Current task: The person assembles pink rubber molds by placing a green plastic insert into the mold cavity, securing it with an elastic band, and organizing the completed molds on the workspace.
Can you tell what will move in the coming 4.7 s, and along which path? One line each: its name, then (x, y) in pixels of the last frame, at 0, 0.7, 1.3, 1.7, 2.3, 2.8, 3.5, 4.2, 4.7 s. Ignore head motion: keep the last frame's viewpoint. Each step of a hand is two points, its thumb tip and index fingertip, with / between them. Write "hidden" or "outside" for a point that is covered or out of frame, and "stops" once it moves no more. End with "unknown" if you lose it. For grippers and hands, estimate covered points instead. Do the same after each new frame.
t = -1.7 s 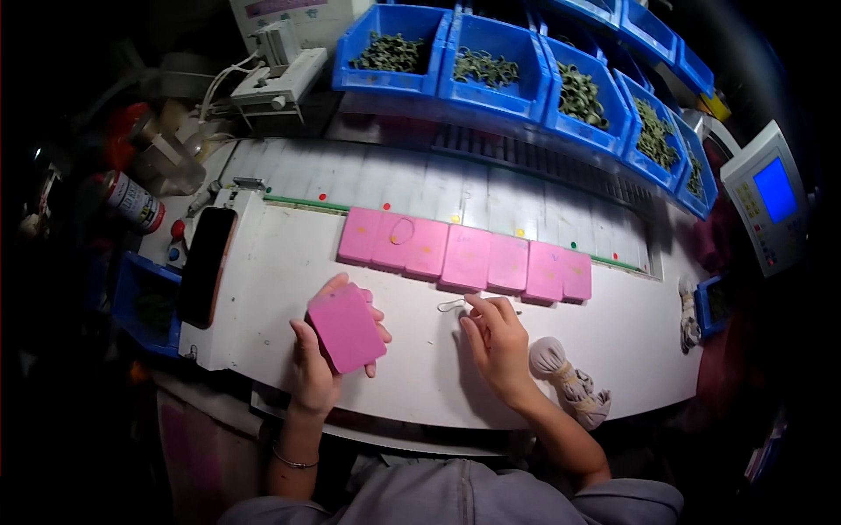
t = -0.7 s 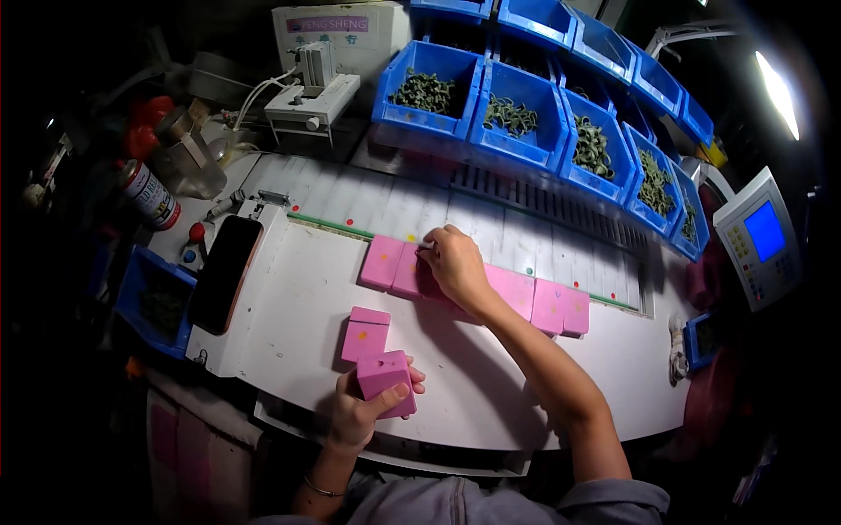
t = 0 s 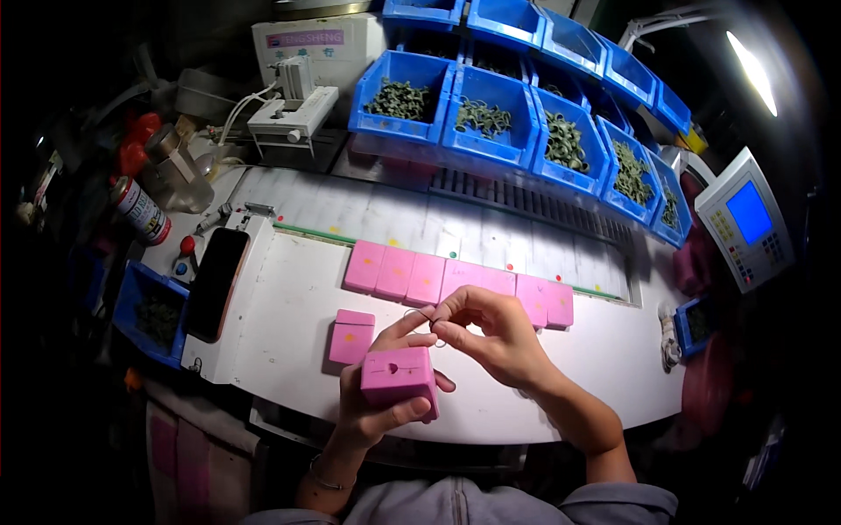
pink rubber mold: (398, 381) (476, 421) (515, 437) (493, 407) (499, 428) (334, 223) (276, 168) hidden hidden
pink rubber mold with yellow dot: (351, 337) (351, 337) (351, 337) (351, 337) (351, 337) (351, 337) (351, 337) (440, 382) (465, 394)
dark elastic band: (435, 328) (503, 360) (546, 364) (551, 399) (508, 425) (334, 201) hidden hidden hidden
dark elastic band: (435, 328) (504, 360) (551, 364) (554, 399) (509, 425) (335, 201) hidden hidden hidden
dark elastic band: (353, 324) (353, 324) (353, 324) (353, 324) (353, 324) (353, 324) (353, 324) (448, 373) (481, 385)
left hand: (428, 402)/(427, 333) (505, 441)/(498, 375) (528, 462)/(539, 407) (513, 440)/(506, 405) (499, 462)/(492, 437) (321, 220)/(337, 226) (291, 187)/(275, 178) (451, 401)/(428, 342) (473, 416)/(455, 343)
right hand: (433, 329)/(435, 322) (515, 369)/(510, 368) (542, 381)/(549, 355) (541, 415)/(535, 382) (515, 436)/(505, 407) (526, 390)/(518, 381) (484, 391)/(480, 377) (475, 393)/(475, 370) (494, 386)/(502, 378)

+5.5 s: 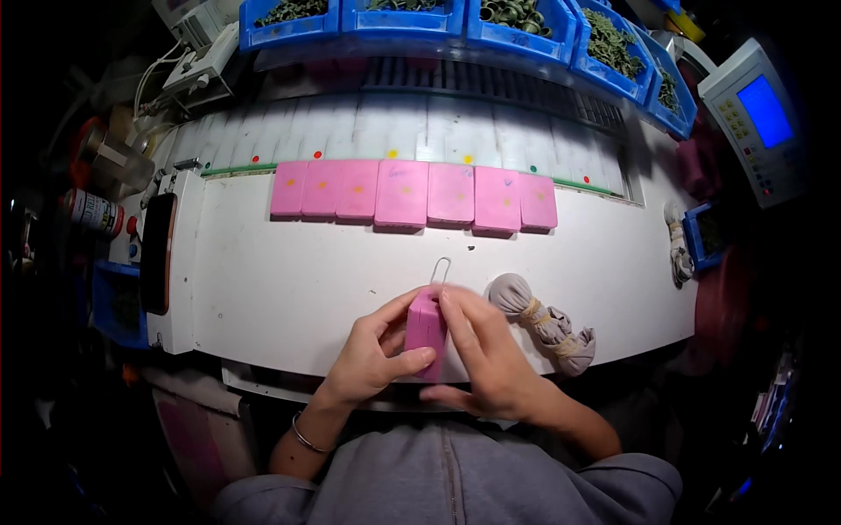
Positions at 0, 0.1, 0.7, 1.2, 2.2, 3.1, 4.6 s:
pink rubber mold with yellow dot: (424, 336) (426, 339) (436, 333) (417, 323) (407, 323) (378, 346) (378, 337)
green wax ring: hidden hidden (451, 340) hidden hidden (393, 348) (423, 405)
left hand: (435, 351)/(430, 290) (442, 333)/(446, 290) (389, 292)/(437, 283) (152, 203)/(125, 202) (248, 213)/(233, 179) (391, 367)/(368, 330) (435, 412)/(410, 366)
right hand: (433, 374)/(443, 295) (429, 371)/(438, 308) (464, 382)/(483, 351) (459, 324)/(452, 308) (442, 318)/(444, 306) (407, 348)/(408, 342) (449, 421)/(460, 418)

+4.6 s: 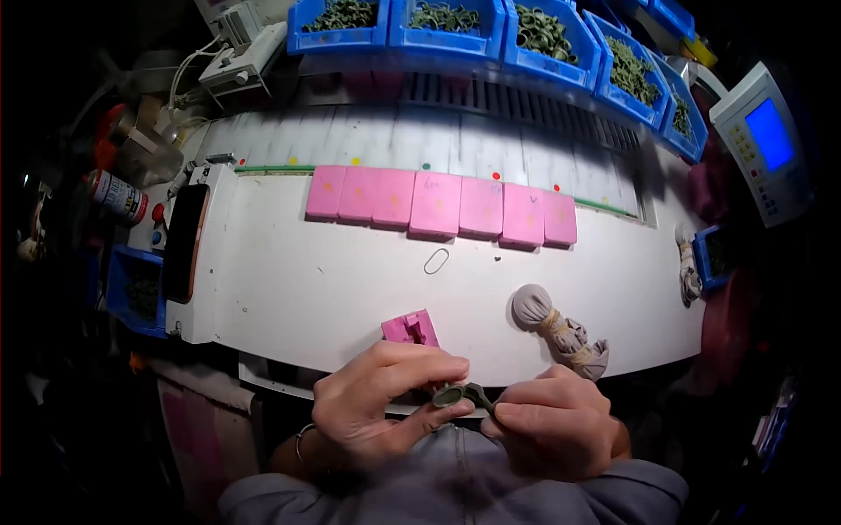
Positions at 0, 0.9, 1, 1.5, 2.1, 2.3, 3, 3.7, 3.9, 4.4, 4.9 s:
pink rubber mold: hidden hidden hidden hidden hidden hidden hidden (233, 121) (224, 120) (240, 109) (243, 106)
green wax ring: (460, 395) (461, 364) (466, 364) (489, 211) hidden hidden hidden hidden hidden hidden hidden
left hand: (468, 404)/(449, 358) (460, 371)/(466, 348) (466, 371)/(467, 336) (394, 259)/(393, 235) (267, 106)/(270, 106) (259, 102)/(253, 104) (233, 106)/(225, 105) (227, 132)/(212, 136) (223, 130)/(208, 139) (243, 122)/(224, 123) (262, 122)/(235, 109)
right hand: (482, 411)/(500, 402) (482, 379)/(481, 387) (487, 382)/(486, 350) (515, 215)/(511, 206) (534, 109)/(512, 78) (595, 188)/(583, 157) (752, 232)/(765, 238) (755, 219)/(755, 218) (763, 223)/(761, 223) (763, 219)/(762, 219) (726, 227)/(723, 217)

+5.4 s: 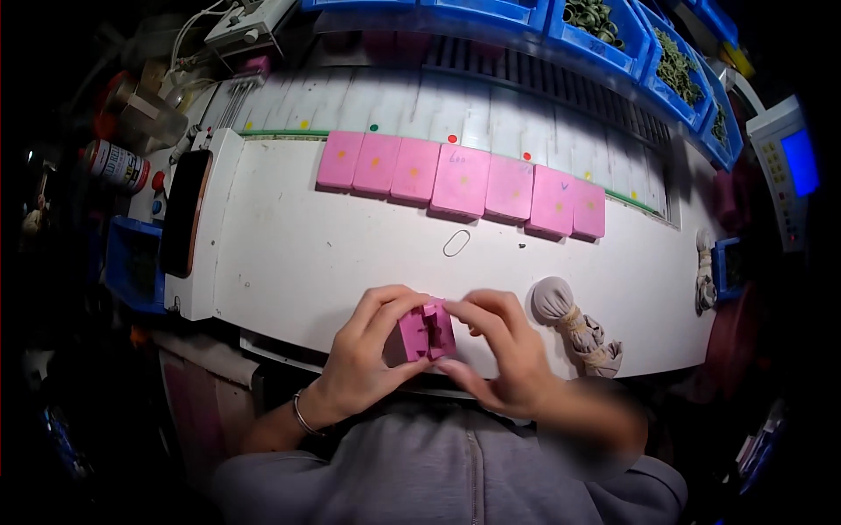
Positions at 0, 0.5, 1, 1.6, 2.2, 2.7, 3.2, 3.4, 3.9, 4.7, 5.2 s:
pink rubber mold with yellow dot: (427, 332) (437, 310) (461, 312) (496, 360) (484, 335) (476, 326) (507, 286) (497, 289) (483, 312) (389, 303) (403, 310)
tied cloth powder pouch: (576, 325) (576, 325) (576, 325) (576, 325) (540, 302) (551, 304) (524, 341) (525, 337) (577, 327) stops
left hand: (429, 357)/(426, 298) (441, 320)/(423, 272) (421, 261)/(484, 289) (504, 330)/(530, 296) (476, 259)/(513, 286) (466, 253)/(502, 267) (507, 265)/(513, 239) (498, 265)/(505, 242) (466, 293)/(483, 285) (390, 289)/(408, 267) (425, 317)/(428, 264)
right hand: (444, 360)/(454, 302) (451, 352)/(448, 319) (464, 392)/(469, 378) (522, 262)/(478, 285) (541, 336)/(530, 283) (545, 338)/(547, 287) (530, 373)/(513, 318) (534, 367)/(518, 314) (489, 367)/(512, 298) (448, 252)/(456, 242) (448, 253)/(451, 242)

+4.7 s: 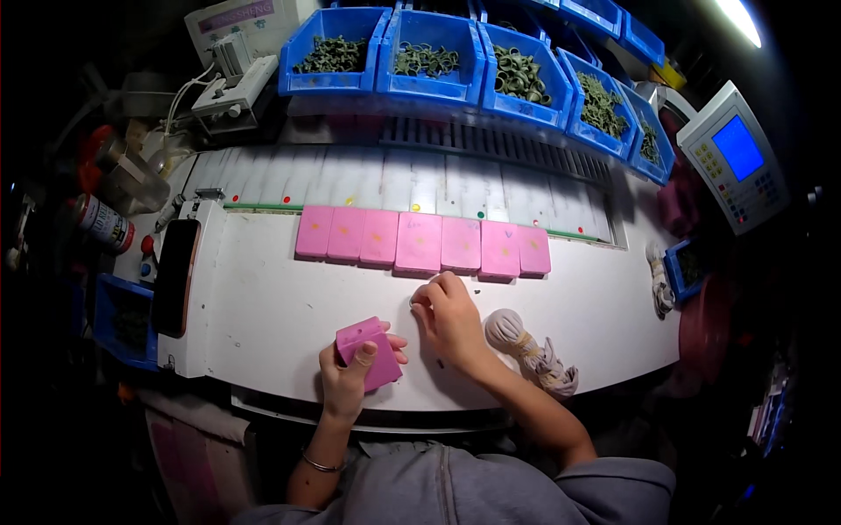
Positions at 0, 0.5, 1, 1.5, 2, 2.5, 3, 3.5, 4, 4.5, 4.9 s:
pink rubber mold with yellow dot: (368, 354) (382, 359) (396, 364) (426, 379) (440, 368) (448, 394) (432, 378) (242, 164) (240, 147) hidden hidden
dark elastic band: (415, 307) (410, 305) (432, 326) (469, 339) (493, 353) (473, 381) (440, 365) (240, 147) hidden hidden hidden
left hand: (369, 340)/(381, 322) (401, 360)/(398, 318) (423, 380)/(417, 330) (454, 395)/(446, 347) (463, 405)/(453, 355) (454, 426)/(453, 388) (441, 410)/(432, 375) (241, 166)/(247, 176) (249, 162)/(232, 154) (312, 262)/(303, 241) (334, 312)/(328, 292)
right hand: (415, 306)/(421, 297) (415, 308)/(417, 298) (437, 323)/(433, 323) (481, 332)/(465, 320) (481, 361)/(477, 343) (468, 400)/(458, 364) (461, 385)/(447, 352) (483, 340)/(480, 324) (466, 347)/(463, 333) (450, 399)/(441, 384) (464, 422)/(453, 414)

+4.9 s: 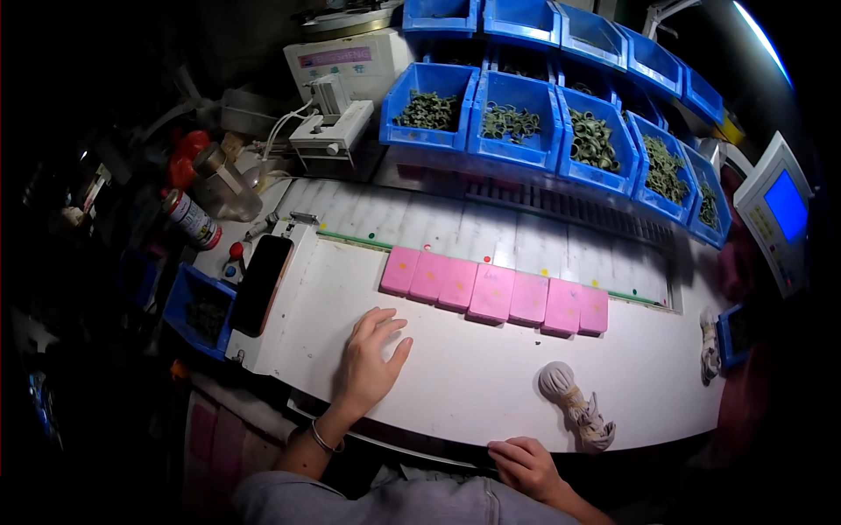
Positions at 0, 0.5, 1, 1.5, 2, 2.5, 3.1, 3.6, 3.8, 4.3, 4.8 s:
bright pink rubber mold: hidden hidden hidden (206, 486) (210, 476) (210, 469) (369, 378) (398, 345) stops
bright pink rubber mold: hidden hidden hidden (210, 465) (216, 458) (219, 452) (405, 381) (437, 350) stops
pale pink rubber mold: hidden hidden hidden (213, 444) (218, 443) (221, 437) (436, 383) (477, 358) stops
pale pink rubber mold: hidden hidden hidden (217, 425) (225, 424) hidden hidden (503, 362) (503, 362) (505, 365) (515, 362)
left hand: (404, 343)/(402, 325) (426, 371)/(424, 350) (347, 390)/(347, 382) (292, 427)/(284, 418) (246, 455)/(212, 448) (248, 460)/(210, 438) (411, 403)/(403, 344) (447, 424)/(461, 409) (458, 426)/(474, 415) (514, 377)/(510, 334) (520, 383)/(539, 346)
right hand: (500, 461)/(493, 451) (508, 456)/(507, 445) (487, 443)/(482, 433) (382, 454)/(366, 443) (261, 440)/(232, 418) (244, 442)/(213, 427) (449, 402)/(449, 348) (532, 368)/(535, 339) (536, 372)/(537, 339) (517, 430)/(518, 399) (502, 485)/(495, 469)

